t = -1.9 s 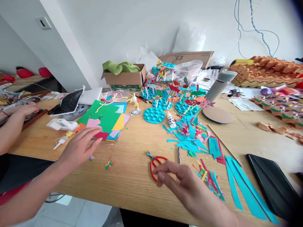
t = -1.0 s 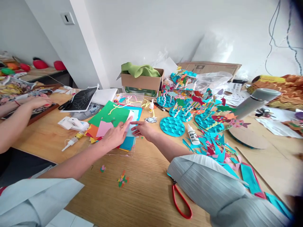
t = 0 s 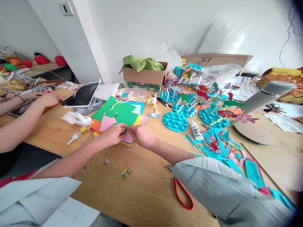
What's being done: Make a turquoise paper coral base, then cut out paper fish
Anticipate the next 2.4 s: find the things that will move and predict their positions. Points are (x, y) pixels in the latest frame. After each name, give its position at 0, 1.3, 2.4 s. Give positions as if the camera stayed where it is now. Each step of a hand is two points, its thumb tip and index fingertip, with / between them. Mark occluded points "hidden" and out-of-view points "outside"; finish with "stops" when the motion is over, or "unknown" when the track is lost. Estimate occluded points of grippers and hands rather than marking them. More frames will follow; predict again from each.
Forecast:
left hand: (124, 135)/(127, 135) (124, 131)/(122, 137) (124, 132)/(129, 128)
right hand: (129, 131)/(129, 133) (131, 128)/(129, 129) (132, 128)/(129, 124)

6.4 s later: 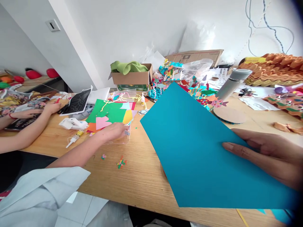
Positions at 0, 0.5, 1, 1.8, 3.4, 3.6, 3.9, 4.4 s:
large turquoise paper sheet: hidden (176, 157) (142, 134) (123, 125) (127, 134) hidden hidden hidden
stack of colored paper sheets: hidden (109, 116) (107, 112) (107, 110) (110, 119) stops

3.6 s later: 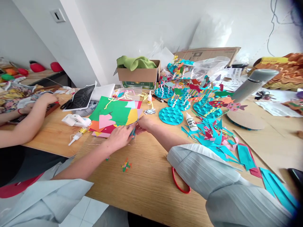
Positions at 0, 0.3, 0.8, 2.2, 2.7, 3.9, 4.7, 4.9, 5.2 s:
red-handled scissors: (179, 178) (179, 178) (179, 178) (177, 188) (176, 186) (173, 186) (170, 185) stops
tiny turquoise paper scrap: hidden (169, 158) (169, 158) (167, 160) (188, 162) hidden hidden hidden hidden
ballpoint pen: (217, 179) (217, 179) (217, 179) (217, 179) (217, 179) (217, 179) (216, 185) (219, 186) (235, 177)
left hand: (131, 135)/(136, 123) (133, 138)/(135, 125) (133, 147)/(133, 133) (179, 180)/(174, 191) (179, 182)/(174, 184) (175, 180)/(168, 184) (171, 178)/(167, 183) stops
right hand: (133, 121)/(133, 125) (141, 125)/(139, 125) (199, 178)/(195, 181) (171, 166)/(170, 166) (200, 168)/(198, 175) (213, 139)/(216, 143) (206, 162)/(222, 174) (208, 170)/(221, 182) (214, 157)/(220, 164)

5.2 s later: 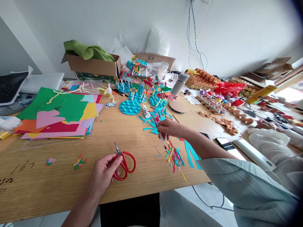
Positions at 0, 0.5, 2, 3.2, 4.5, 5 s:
red-handled scissors: (123, 162) (123, 162) (122, 163) (119, 163) (159, 167) (155, 165)
ballpoint pen: (163, 139) (156, 138) (148, 135) (143, 138) (142, 137) (135, 142)
left hand: (124, 156)/(122, 164) (124, 157)/(122, 163) (124, 157)/(123, 165) (121, 155)/(123, 163) (147, 145)/(146, 147) (138, 146)/(135, 148)
right hand: (157, 133)/(160, 136) (153, 129)/(153, 132) (146, 127)/(146, 131) (122, 173)/(126, 167) (152, 167)/(152, 161) (147, 163)/(148, 162)

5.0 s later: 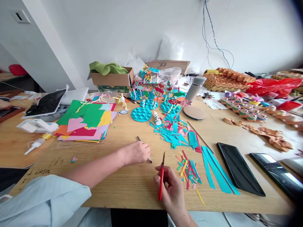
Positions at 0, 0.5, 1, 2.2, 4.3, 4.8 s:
red-handled scissors: (161, 177) (150, 164) (157, 143) (159, 139) stops
ballpoint pen: (144, 149) (123, 126) (122, 123) stops
green paper sheet with cut edge: (92, 115) (92, 115) (92, 115) (92, 115) (91, 115) (93, 93)
left hand: (146, 155)/(144, 155) (125, 128)/(124, 132) (109, 121)/(115, 120) (85, 123)/(84, 121) (89, 109)/(87, 109) (85, 97)/(88, 94)
right hand: (154, 174)/(155, 173) (151, 163)/(154, 168) (158, 142)/(161, 146) (140, 147)/(142, 148) (144, 146)/(144, 148) (146, 143)/(145, 148)

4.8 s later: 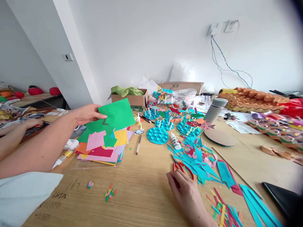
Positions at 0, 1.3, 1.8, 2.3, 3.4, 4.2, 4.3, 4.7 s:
green paper sheet with cut edge: (117, 115) (158, 182) (157, 178) (157, 178) (162, 205) stops
small orange paper piece: hidden hidden hidden (143, 116) (148, 161) (152, 163) (152, 162) (160, 155)
left hand: (110, 120)/(111, 116) (151, 172)/(155, 163) (151, 169)/(156, 165) (150, 170)/(156, 165) (150, 165)/(150, 165) (156, 171)/(153, 171) (156, 170)/(153, 171) (151, 164)/(149, 167)
right hand: (169, 174)/(168, 180) (142, 121)/(143, 119) unknown

